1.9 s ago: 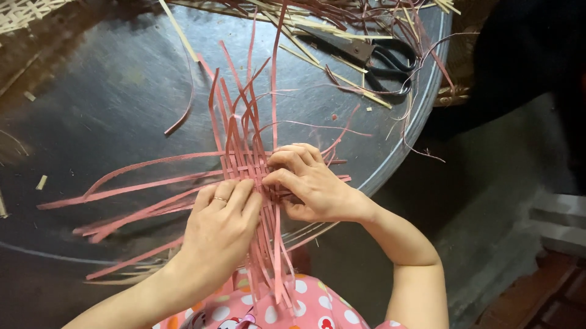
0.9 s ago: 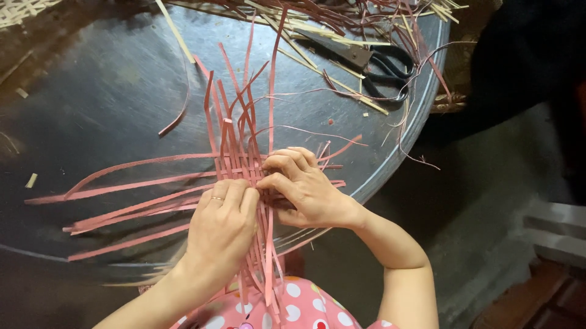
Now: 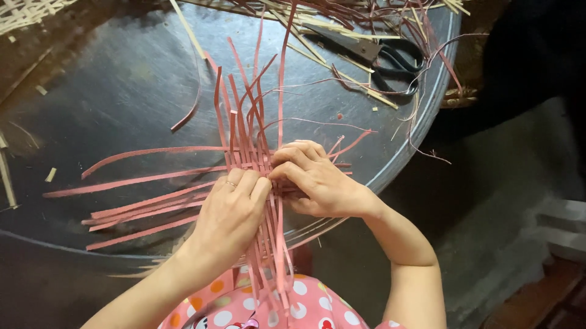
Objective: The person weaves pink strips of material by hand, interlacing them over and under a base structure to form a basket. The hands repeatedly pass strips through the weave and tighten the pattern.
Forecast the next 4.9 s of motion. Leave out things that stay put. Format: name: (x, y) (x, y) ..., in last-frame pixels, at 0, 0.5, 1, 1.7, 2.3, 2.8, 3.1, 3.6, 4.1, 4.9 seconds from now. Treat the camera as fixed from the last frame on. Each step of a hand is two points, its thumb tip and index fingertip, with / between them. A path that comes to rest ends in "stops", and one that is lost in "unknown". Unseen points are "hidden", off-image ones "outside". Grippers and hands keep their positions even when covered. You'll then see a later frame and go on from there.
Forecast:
left hand: (259, 204)/(261, 196) (256, 197)/(260, 197) (251, 200)/(259, 170) (255, 203)/(261, 171) (253, 203)/(263, 157) (255, 204)/(263, 160) (255, 192)/(264, 168) (256, 196)/(265, 154) (262, 192)/(263, 153) (260, 199)/(259, 160)
right hand: (285, 198)/(272, 181) (281, 198)/(271, 172) (277, 188)/(270, 171) (286, 201)/(270, 173) (288, 200)/(267, 166) (286, 202)/(273, 170) (278, 189)/(268, 162) (291, 198)/(272, 163) (268, 192)/(268, 146) (266, 192)/(264, 151)

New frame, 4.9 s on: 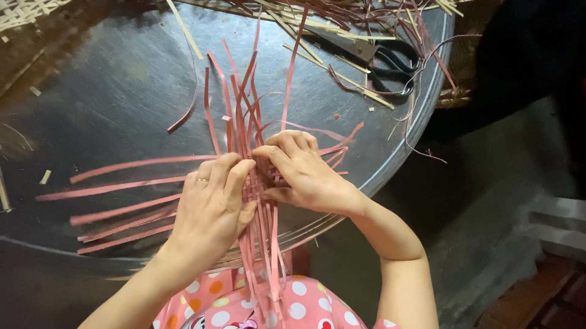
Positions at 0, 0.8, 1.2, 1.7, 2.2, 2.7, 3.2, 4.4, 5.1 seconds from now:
pink woven strip basket base: (252, 179) (249, 178) (246, 177) (251, 176) (249, 175) (245, 175) (241, 177) (240, 179) (240, 182)
left hand: (251, 203)/(249, 164) (249, 202)/(252, 155) (250, 202)/(247, 169) (251, 200)/(254, 161) (250, 198)/(256, 162) (245, 193)/(246, 172) (233, 175)/(226, 161) (214, 157)/(211, 157) (215, 168)/(212, 173)
right hand: (258, 196)/(255, 154) (261, 192)/(257, 156) (289, 140)/(274, 130) (255, 125)/(250, 115) (281, 134)/(289, 139) (251, 162)/(255, 151) (239, 177)/(237, 147) (238, 183)/(233, 148) (239, 182)/(237, 160)

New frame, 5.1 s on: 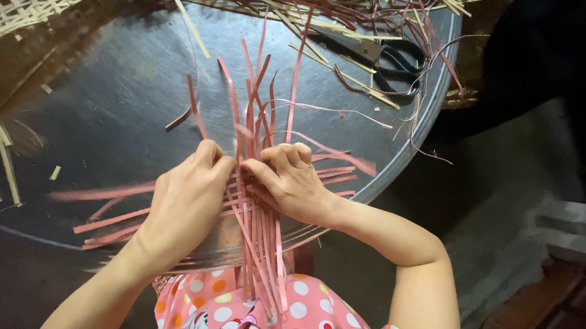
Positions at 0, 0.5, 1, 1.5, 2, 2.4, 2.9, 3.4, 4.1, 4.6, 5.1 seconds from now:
left hand: (225, 171)/(221, 176) (199, 191)/(207, 197) (217, 180)/(217, 198) (223, 186)/(229, 175) (232, 186)/(237, 175) (240, 189)/(229, 175) (241, 184)/(229, 177) (238, 187)/(233, 177) (242, 198)/(255, 176) (228, 201)/(266, 170) (227, 202)/(264, 170)
right hand: (247, 185)/(246, 163) (245, 182)/(242, 165) (244, 183)/(243, 166) (252, 178)/(247, 165) (248, 188)/(262, 158) (246, 188)/(261, 170) (246, 186)/(260, 165) (246, 188)/(262, 168) (257, 190)/(274, 161) (282, 142)/(280, 149) (281, 167)/(283, 167)

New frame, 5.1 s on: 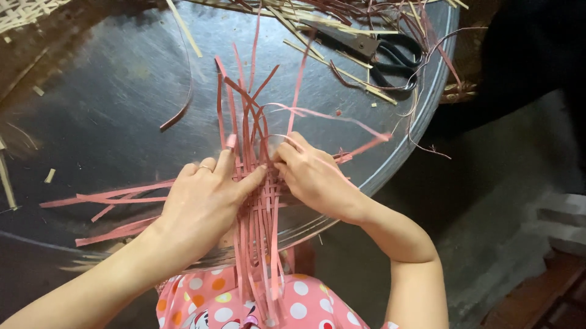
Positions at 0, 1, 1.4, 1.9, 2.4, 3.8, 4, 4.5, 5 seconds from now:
left hand: (226, 199)/(262, 167) (229, 197)/(262, 165) (238, 193)/(264, 165) (234, 199)/(261, 167) (228, 195)/(265, 166) (237, 217)/(263, 166) (235, 219)/(261, 166) (244, 204)/(263, 166) (238, 211)/(263, 164)
right hand: (279, 164)/(281, 164) (287, 178)/(275, 161) (301, 205)/(285, 202) (292, 234)/(289, 225) (288, 226)/(282, 217) (288, 205)/(288, 212) (291, 205)/(288, 210) (287, 212)/(285, 203) (293, 213)/(287, 206)

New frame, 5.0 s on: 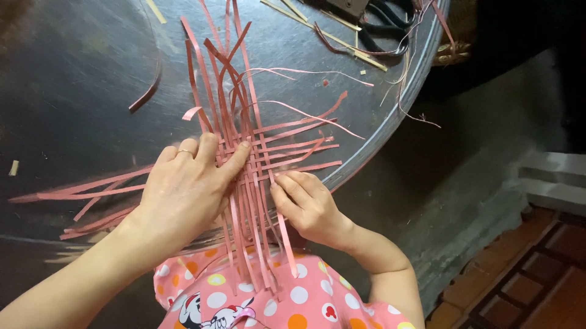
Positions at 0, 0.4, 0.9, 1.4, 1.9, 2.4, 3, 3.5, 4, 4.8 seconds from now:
pink woven strip basket base: (243, 161) (243, 161) (243, 162) (247, 163) (246, 162) (245, 161) (244, 161) (243, 161) (241, 163) (231, 166)
left hand: (224, 193)/(246, 144) (224, 202)/(245, 144) (228, 196)/(246, 144) (229, 189)/(249, 145) (231, 189)/(249, 143) (231, 187)/(248, 143) (232, 185)/(248, 143) (228, 190)/(247, 143) (224, 183)/(247, 143) (210, 187)/(205, 182)
right hand: (281, 193)/(274, 187) (283, 203)/(280, 207) (288, 214)/(285, 220) (288, 177)/(282, 175) (282, 163)/(277, 160) (278, 164)/(275, 163) (274, 166)/(271, 163) (276, 170)/(271, 165) (266, 171)/(269, 166) (262, 171)/(265, 167)

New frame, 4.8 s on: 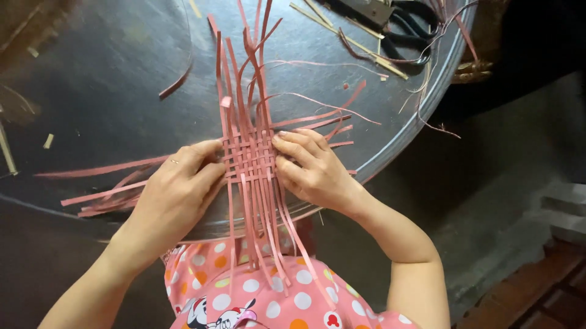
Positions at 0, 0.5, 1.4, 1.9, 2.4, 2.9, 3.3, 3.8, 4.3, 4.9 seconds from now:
left hand: (226, 174)/(222, 170) (237, 173)/(235, 166) (236, 170)/(228, 170) (226, 170)/(229, 166) (239, 163)/(238, 158) (252, 168)/(245, 153) (249, 169)/(241, 149) (249, 170)/(240, 152) (254, 171)/(246, 150) (244, 166)/(265, 143)
right hand: (277, 166)/(280, 163) (273, 172)/(264, 162) (278, 169)/(273, 159) (277, 170)/(277, 163) (287, 175)/(278, 164) (269, 137)/(265, 129) (269, 140)/(269, 126) (267, 145)/(270, 133) (267, 147)/(270, 136) (282, 134)/(282, 130)

